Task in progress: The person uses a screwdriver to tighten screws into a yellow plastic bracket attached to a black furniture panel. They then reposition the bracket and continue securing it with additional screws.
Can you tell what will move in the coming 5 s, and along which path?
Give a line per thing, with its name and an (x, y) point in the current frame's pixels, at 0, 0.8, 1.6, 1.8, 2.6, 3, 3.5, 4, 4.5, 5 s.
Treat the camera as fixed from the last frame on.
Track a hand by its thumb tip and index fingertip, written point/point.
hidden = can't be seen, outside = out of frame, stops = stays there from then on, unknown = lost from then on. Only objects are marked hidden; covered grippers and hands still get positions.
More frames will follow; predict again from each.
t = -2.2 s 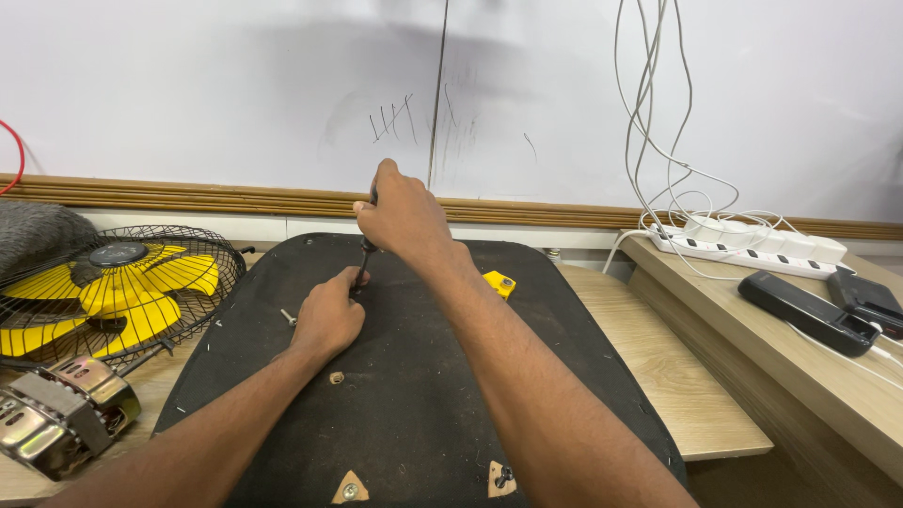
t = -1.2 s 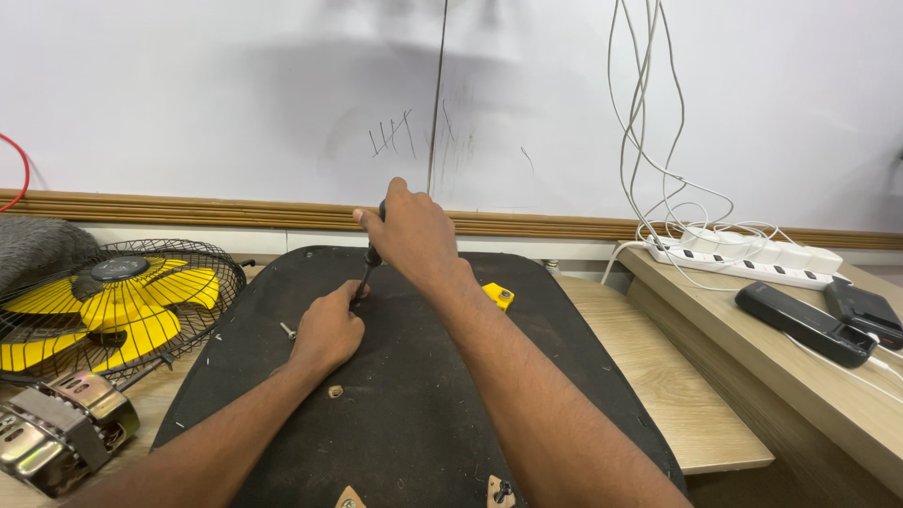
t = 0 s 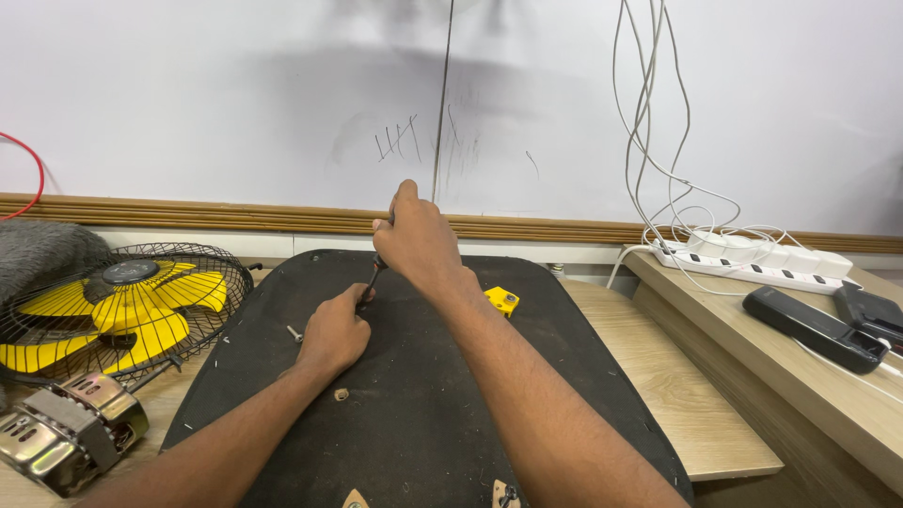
right hand: (380, 223)/(397, 215) (382, 222)/(401, 212) (386, 222)/(406, 214) (385, 225)/(405, 217) (390, 235)/(391, 220) (383, 232)/(386, 213) (377, 214)/(389, 206) (381, 221)/(385, 206) (376, 227)/(380, 213) (378, 231)/(379, 213)

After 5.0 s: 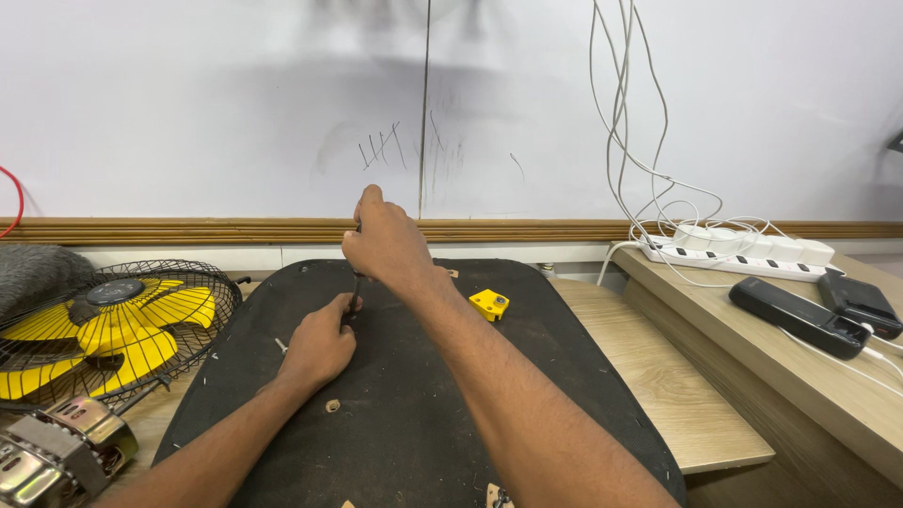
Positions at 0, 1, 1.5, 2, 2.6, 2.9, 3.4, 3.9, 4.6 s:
black and red screwdriver: (358, 265) (362, 265) (359, 269) (362, 268) (369, 270) (374, 269) (365, 270) (372, 266) (379, 269)
left hand: (342, 330)/(352, 301) (342, 330)/(352, 299) (341, 331)/(351, 300) (341, 330)/(351, 301) (368, 326)/(352, 308) stops
right hand: (364, 238)/(364, 221) (358, 234)/(372, 220) (349, 230)/(367, 223) (350, 237)/(376, 229) (362, 236)/(391, 229) (378, 242)/(396, 237) (360, 235)/(376, 222) (380, 239)/(389, 217) (381, 234)/(406, 217)

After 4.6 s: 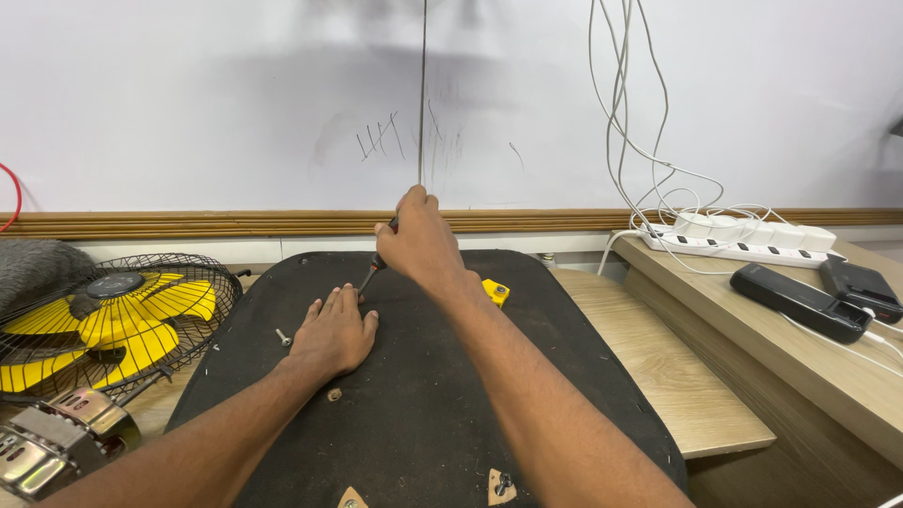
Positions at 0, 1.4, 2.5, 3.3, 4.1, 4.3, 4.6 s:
right hand: (381, 225)/(406, 208) (375, 233)/(378, 209) (387, 221)/(415, 229) (378, 238)/(406, 237) (381, 236)/(410, 231) (365, 233)/(378, 215) (370, 228)/(396, 217)

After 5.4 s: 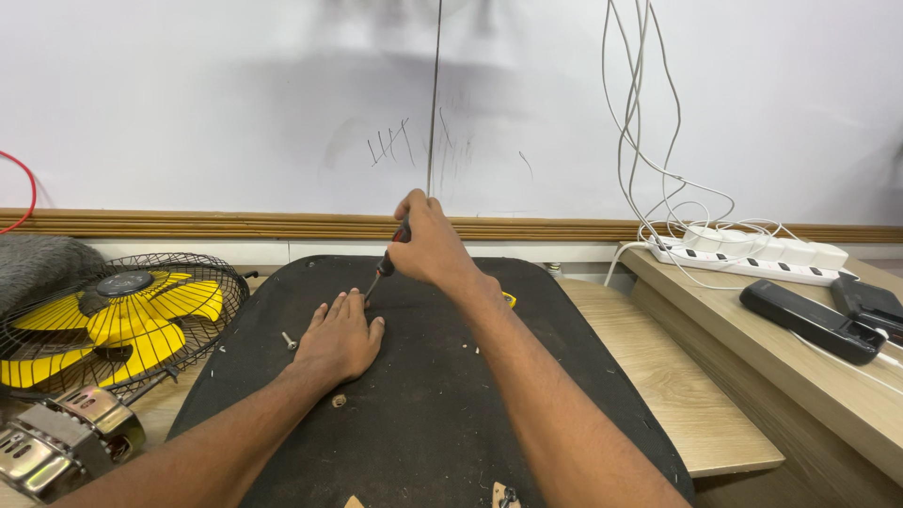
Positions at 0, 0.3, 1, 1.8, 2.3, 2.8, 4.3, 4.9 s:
black and red screwdriver: (388, 262) (393, 265) (389, 267) (414, 287) (449, 285) (416, 308) (421, 315) (421, 315)
left hand: (377, 321)/(354, 293) (377, 320)/(354, 292) (375, 321)/(354, 296) (376, 322)/(357, 298) (376, 320)/(355, 294) (376, 323)/(357, 307) (361, 326)/(357, 314) (341, 326)/(346, 316)
right hand: (389, 245)/(397, 212) (392, 239)/(422, 240) (386, 241)/(416, 239) (421, 276)/(444, 272) (459, 287)/(472, 286) (412, 345)/(438, 326) (480, 316)/(503, 296) (476, 312)/(504, 293)

